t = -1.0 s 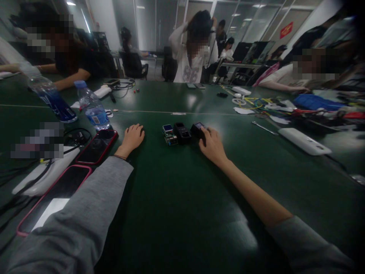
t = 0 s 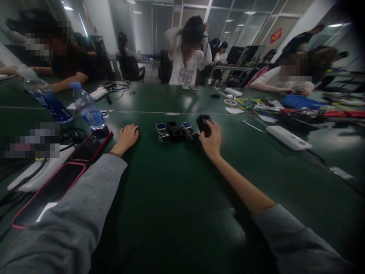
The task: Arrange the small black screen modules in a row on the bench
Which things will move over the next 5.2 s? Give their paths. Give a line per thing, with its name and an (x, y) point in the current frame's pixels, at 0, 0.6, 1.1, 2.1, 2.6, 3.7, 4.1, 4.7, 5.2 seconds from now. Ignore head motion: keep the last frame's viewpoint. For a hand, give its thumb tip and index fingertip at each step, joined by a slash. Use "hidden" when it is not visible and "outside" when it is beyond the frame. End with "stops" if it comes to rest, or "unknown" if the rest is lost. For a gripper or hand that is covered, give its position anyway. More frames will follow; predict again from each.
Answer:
green circuit board with small screen: (163, 133) (163, 133) (163, 133) (161, 133) (156, 133) stops
left hand: (137, 131)/(138, 127) (136, 134)/(137, 130) (136, 135)/(138, 130) (165, 142)/(166, 136) (157, 143)/(159, 137) stops
right hand: (203, 132)/(206, 121) (201, 132)/(202, 126) (200, 133)/(201, 126) (179, 145)/(175, 132) (176, 136)/(172, 125) (172, 143)/(166, 136) (172, 145)/(164, 135) (172, 145)/(165, 136) (173, 143)/(168, 130)

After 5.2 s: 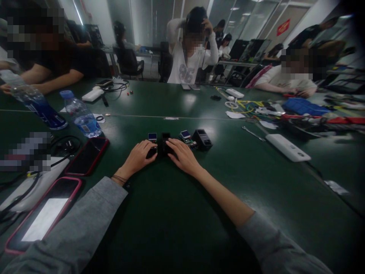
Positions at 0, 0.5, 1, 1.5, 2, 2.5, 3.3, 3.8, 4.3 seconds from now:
left hand: (155, 154)/(157, 147) (156, 154)/(157, 147) (156, 154)/(156, 147) (156, 154)/(157, 147) (157, 153)/(157, 147) (157, 154)/(156, 147) (157, 155)/(157, 147) (149, 145)/(150, 139) (143, 138)/(143, 133)
right hand: (170, 154)/(165, 141) (187, 143)/(185, 134) (180, 145)/(180, 135) (178, 144)/(178, 136) (179, 145)/(178, 135) (180, 145)/(179, 136) (180, 145)/(179, 136) (188, 140)/(185, 131) (205, 140)/(202, 134)

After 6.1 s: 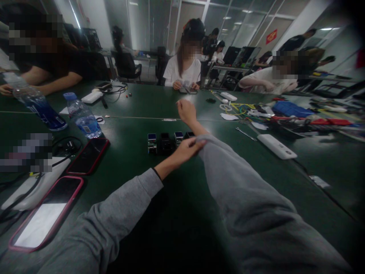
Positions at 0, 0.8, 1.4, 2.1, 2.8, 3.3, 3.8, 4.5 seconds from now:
left hand: (207, 138)/(206, 146) (141, 135)/(138, 142) (143, 135)/(139, 142) (157, 152)/(155, 145) (156, 150)/(153, 143) (156, 150)/(153, 143) (154, 145)/(152, 137) (148, 134)/(147, 131)
right hand: (178, 101)/(176, 105) (205, 142)/(202, 137) (195, 145)/(192, 139) (162, 157)/(160, 144) (163, 151)/(158, 139) (166, 150)/(160, 141) (178, 149)/(177, 140) (176, 151)/(174, 142)

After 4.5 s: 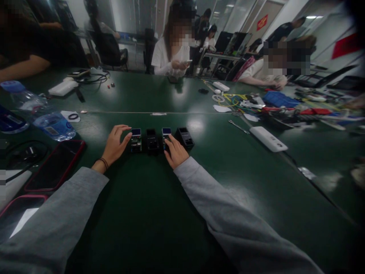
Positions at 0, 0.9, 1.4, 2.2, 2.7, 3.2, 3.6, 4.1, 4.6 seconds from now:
left hand: (131, 133)/(131, 129) (135, 138)/(133, 129) stops
right hand: (166, 151)/(164, 141) (184, 146)/(186, 134) (180, 149)/(181, 136) (181, 149)/(182, 136) (180, 148)/(183, 135) (174, 153)/(175, 139) (158, 165)/(156, 149) (157, 164)/(156, 147) (178, 149)/(176, 138)

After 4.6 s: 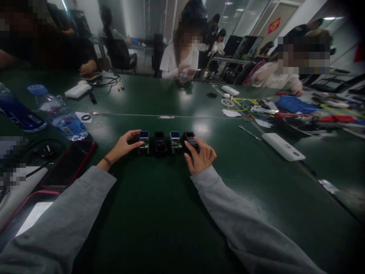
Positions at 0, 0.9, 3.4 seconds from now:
black module casing with screen window: (190, 142) (190, 142) (329, 209)
left hand: (143, 143)/(141, 131) (141, 139)/(140, 131) (133, 131)/(138, 131)
right hand: (186, 153)/(185, 141) (188, 152)/(189, 141) (254, 173)/(276, 159)

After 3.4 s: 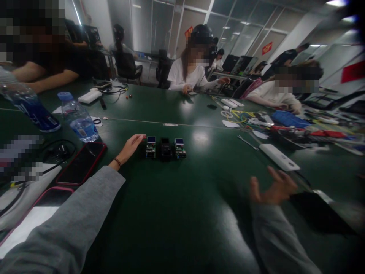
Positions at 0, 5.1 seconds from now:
black module casing with screen window: (319, 213) (273, 189)
green circuit board with small screen: (180, 148) (276, 183)
right hand: (253, 179)/(272, 167) (273, 180)/(273, 177)

